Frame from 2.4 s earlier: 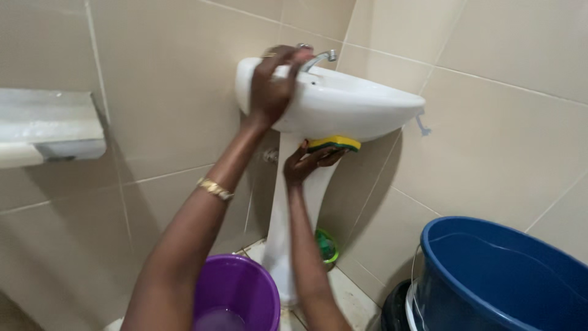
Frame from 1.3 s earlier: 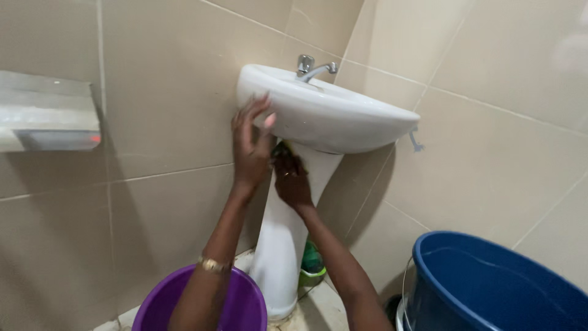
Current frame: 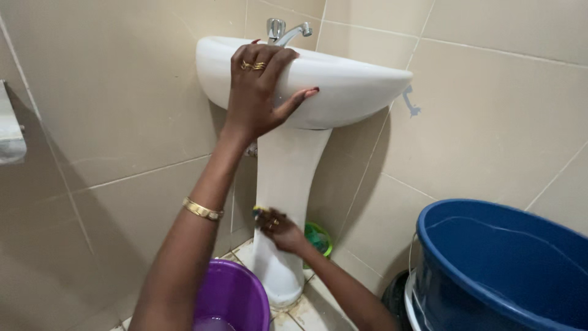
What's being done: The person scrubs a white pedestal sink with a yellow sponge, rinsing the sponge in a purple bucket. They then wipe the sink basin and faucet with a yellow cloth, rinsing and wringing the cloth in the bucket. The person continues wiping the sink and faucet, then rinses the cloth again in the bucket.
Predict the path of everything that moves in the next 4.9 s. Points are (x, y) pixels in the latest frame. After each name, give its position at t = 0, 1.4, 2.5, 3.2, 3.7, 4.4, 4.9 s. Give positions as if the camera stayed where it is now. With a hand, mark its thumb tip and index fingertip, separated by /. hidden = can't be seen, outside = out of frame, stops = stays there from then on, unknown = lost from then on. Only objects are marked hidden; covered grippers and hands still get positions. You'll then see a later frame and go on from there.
yellow and green sponge: (260, 214) (326, 150) (274, 235) (306, 171) (270, 296) outside (64, 224)
purple plastic bucket: (223, 303) (223, 303) (223, 303) (223, 303) (223, 303) outside (49, 188)
left hand: (315, 88)/(293, 53) (302, 85)/(280, 63) (315, 84)/(296, 63) (281, 79)/(273, 77) (158, 240)/(97, 240) outside outside
right hand: (274, 225)/(260, 215) (331, 140)/(320, 132) (281, 242)/(267, 232) (294, 185)/(304, 172) (261, 313)/(278, 278) outside/(193, 312) (58, 279)/(50, 244)

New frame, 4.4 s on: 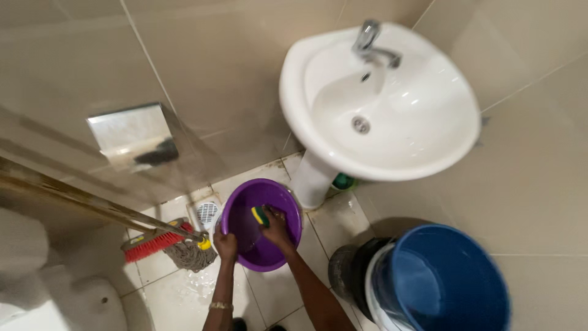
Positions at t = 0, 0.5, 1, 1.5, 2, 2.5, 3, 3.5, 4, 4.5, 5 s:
yellow and green sponge: (261, 216) (222, 183) (252, 155) (292, 117) hidden hidden hidden (326, 141) (373, 148) (377, 104) (405, 114)
purple plastic bucket: (261, 224) (240, 206) (279, 146) (337, 141) (382, 135) (346, 172) (309, 184) (249, 200) (239, 220) (261, 216) (270, 224)
left hand: (228, 229)/(224, 211) (180, 179)/(178, 155) (147, 87)/(157, 2) (241, 127)/(230, 64) (288, 145)/(275, 91) (272, 176)/(257, 123) (243, 203)/(224, 167) (208, 256)/(178, 237) (222, 229)/(206, 228) (254, 226)/(247, 225) (253, 170)/(237, 176)
right hand: (259, 224)/(261, 202) (225, 213)/(217, 193) (213, 144)/(224, 122) (284, 70)/(276, 73) (291, 116)/(293, 111) (254, 221)/(258, 226) (240, 156)/(237, 166) (318, 130)/(309, 129) (374, 154)/(357, 146) (369, 129)/(370, 101) (404, 133)/(395, 118)

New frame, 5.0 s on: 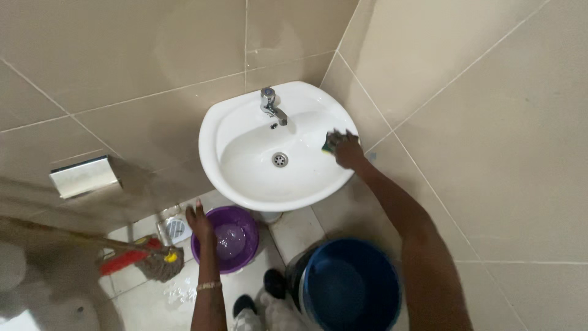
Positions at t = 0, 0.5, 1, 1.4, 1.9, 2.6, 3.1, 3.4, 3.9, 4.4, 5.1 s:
yellow and green sponge: (331, 143) (246, 196) (332, 122) (297, 131) (264, 140) (235, 167) (234, 167) (256, 176) (348, 158) (271, 197) (268, 202)
left hand: (197, 198)/(187, 201) (226, 157)/(207, 151) (228, 159)/(212, 149) (230, 160)/(214, 150) (229, 157)/(213, 147) (217, 159)/(208, 148) (206, 161)/(206, 152) (195, 169)/(195, 164) (200, 177)/(199, 171) (242, 159)/(237, 150) (247, 157)/(241, 148)
right hand: (330, 160)/(324, 147) (254, 202)/(247, 192) (324, 130)/(335, 120) (282, 134)/(303, 125) (254, 143)/(281, 128) (227, 168)/(243, 152) (225, 168)/(232, 156) (246, 178)/(248, 161) (334, 167)/(337, 166) (273, 189)/(276, 193) (271, 181)/(271, 172)

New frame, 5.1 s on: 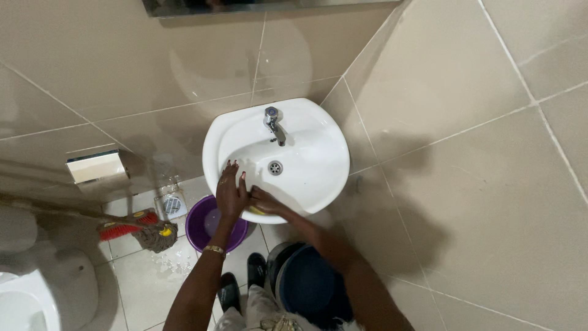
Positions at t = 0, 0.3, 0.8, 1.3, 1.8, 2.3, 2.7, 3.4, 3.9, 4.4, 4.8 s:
yellow and green sponge: (257, 208) (306, 178) (326, 184) (275, 211) (338, 144) (309, 114) (293, 108) (315, 132) (289, 121) (278, 123) (295, 147)
left hand: (242, 175)/(237, 166) (238, 176)/(235, 168) (242, 177)/(236, 169) (242, 177)/(238, 169) (242, 178)/(238, 171) (238, 177)/(234, 171) (239, 178)/(236, 172) (241, 180)/(240, 176) (241, 180)/(239, 177) (240, 180)/(239, 176) (242, 183)/(241, 181)
right hand: (262, 190)/(263, 180) (300, 185)/(301, 182) (324, 188)/(323, 175) (281, 220)/(286, 202) (331, 150)/(347, 141) (308, 123)/(310, 104) (292, 119)/(294, 101) (311, 135)/(316, 122) (290, 128)/(287, 117) (284, 128)/(279, 118) (275, 139)/(278, 137)

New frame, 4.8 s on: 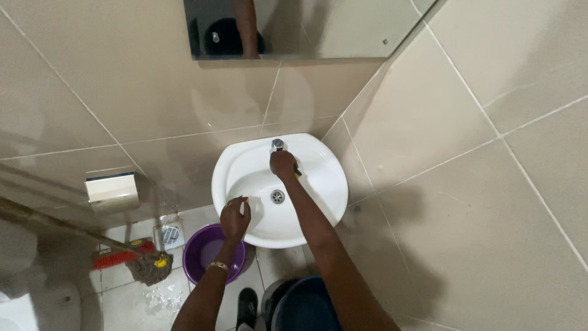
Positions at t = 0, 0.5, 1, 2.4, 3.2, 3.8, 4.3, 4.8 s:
yellow and green sponge: (296, 170) (274, 170) (296, 151) (232, 167) (216, 150) (238, 236) (301, 234) (309, 211)
left hand: (246, 201)/(245, 199) (245, 204)/(244, 202) (246, 201)/(246, 199) (211, 193)/(209, 186) (185, 191)/(187, 188) (187, 207)/(186, 204) (231, 214)/(231, 211) (240, 215)/(239, 210)
right hand: (278, 161)/(280, 160) (284, 164)/(273, 155) (297, 160)/(301, 150) (239, 173)/(232, 160) (215, 163)/(213, 148) (237, 246)/(229, 236) (296, 232)/(293, 227) (313, 208)/(310, 204)

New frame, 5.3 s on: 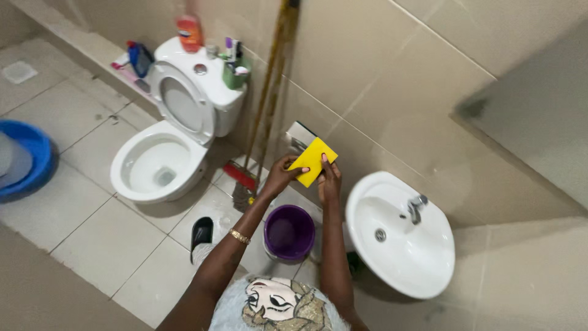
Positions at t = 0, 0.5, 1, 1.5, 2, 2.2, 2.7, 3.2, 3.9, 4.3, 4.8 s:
yellow and green sponge: (312, 162) (147, 77) (142, 59) (148, 69) stops
yellow cloth: hidden hidden outside outside outside outside outside outside outside (63, 48) (232, 196)
left hand: (306, 169)/(302, 160) (144, 75)/(144, 76) (142, 50)/(141, 52) (110, 57)/(111, 55) outside outside outside outside outside (87, 27)/(109, 31) (234, 151)/(244, 148)
right hand: (325, 159)/(321, 153) (184, 92)/(184, 93) (167, 80)/(168, 84) (171, 84)/(186, 81) (117, 79)/(117, 79) (57, 46)/(57, 48) outside outside outside (88, 69)/(114, 55) (268, 246)/(270, 236)

